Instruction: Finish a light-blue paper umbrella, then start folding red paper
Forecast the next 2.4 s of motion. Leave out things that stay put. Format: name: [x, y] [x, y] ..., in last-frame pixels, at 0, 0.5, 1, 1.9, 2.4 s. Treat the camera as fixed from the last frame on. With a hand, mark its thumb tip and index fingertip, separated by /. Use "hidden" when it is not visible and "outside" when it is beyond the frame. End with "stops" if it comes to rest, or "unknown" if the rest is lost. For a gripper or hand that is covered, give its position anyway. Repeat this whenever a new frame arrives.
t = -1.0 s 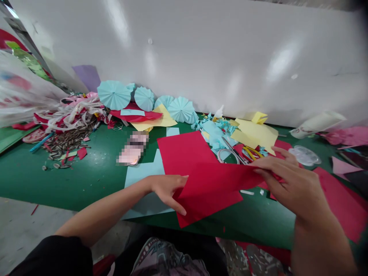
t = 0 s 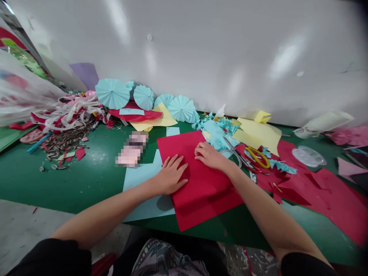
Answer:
right hand: [195, 156]/[196, 158] [196, 160]/[198, 157] [203, 154]/[201, 157] [206, 155]/[236, 121] [206, 165]/[210, 152]

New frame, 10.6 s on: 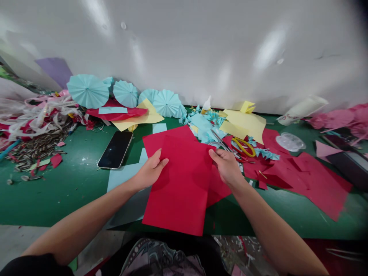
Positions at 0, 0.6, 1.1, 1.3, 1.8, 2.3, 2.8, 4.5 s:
red paper sheet: [181, 182] [181, 183] [181, 182] [183, 180] [187, 148] [189, 150] [178, 140] [206, 94]

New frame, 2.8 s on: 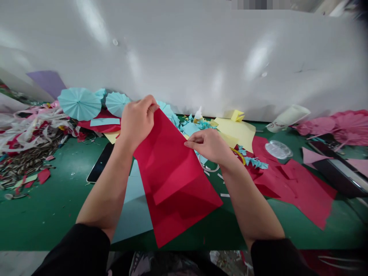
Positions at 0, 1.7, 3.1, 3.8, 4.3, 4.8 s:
red paper sheet: [165, 156] [191, 112] [176, 174] [176, 177] [176, 179] [178, 183]
left hand: [156, 105]/[159, 112] [167, 111]/[167, 106] [168, 157]/[169, 161] [168, 158]/[166, 165] [169, 159]/[167, 166] [171, 162]/[167, 168]
right hand: [184, 144]/[186, 148] [204, 125]/[205, 125] [192, 160]/[191, 160] [192, 159]/[192, 157] [194, 157]/[193, 160] [195, 157]/[193, 160]

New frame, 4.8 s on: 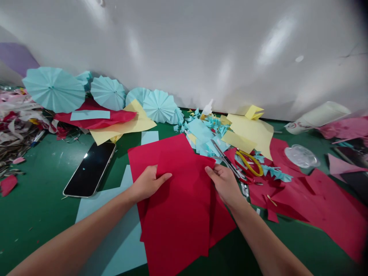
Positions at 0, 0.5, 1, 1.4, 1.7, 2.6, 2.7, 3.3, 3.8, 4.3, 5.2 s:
red paper sheet: [180, 201] [179, 204] [181, 203] [180, 204] [182, 207] [188, 177] [190, 175] [189, 174] [183, 201] [184, 220] [171, 219]
right hand: [204, 167]/[200, 169] [204, 166]/[204, 168] [208, 164]/[207, 166] [210, 163]/[209, 164] [216, 161]/[212, 168] [218, 161]/[220, 167] [217, 161]/[218, 166] [216, 162]/[216, 170] [210, 167]/[213, 180] [200, 177]/[196, 182] [192, 187]/[201, 201]

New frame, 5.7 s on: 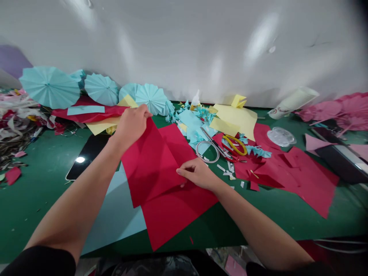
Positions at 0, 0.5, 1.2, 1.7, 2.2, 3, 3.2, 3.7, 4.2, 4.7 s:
red paper sheet: [150, 163] [142, 165] [142, 167] [147, 160] [147, 155] stops
metal craft knife: [211, 141] [211, 141] [211, 136] [192, 142] [181, 156] [188, 160] [186, 165] [184, 185] stops
left hand: [146, 113]/[149, 118] [148, 119]/[154, 124] [170, 161]/[168, 145] [172, 151]/[169, 137] [172, 168]/[170, 147] [171, 186]/[171, 147] [167, 182]/[172, 147] [164, 178]/[172, 147] stops
right hand: [176, 171]/[181, 180] [196, 147]/[195, 149] [219, 143]/[214, 138] [193, 148]/[192, 142] [185, 161]/[178, 150] [193, 167]/[186, 155] [195, 171]/[184, 160] [198, 191]/[181, 184] stops

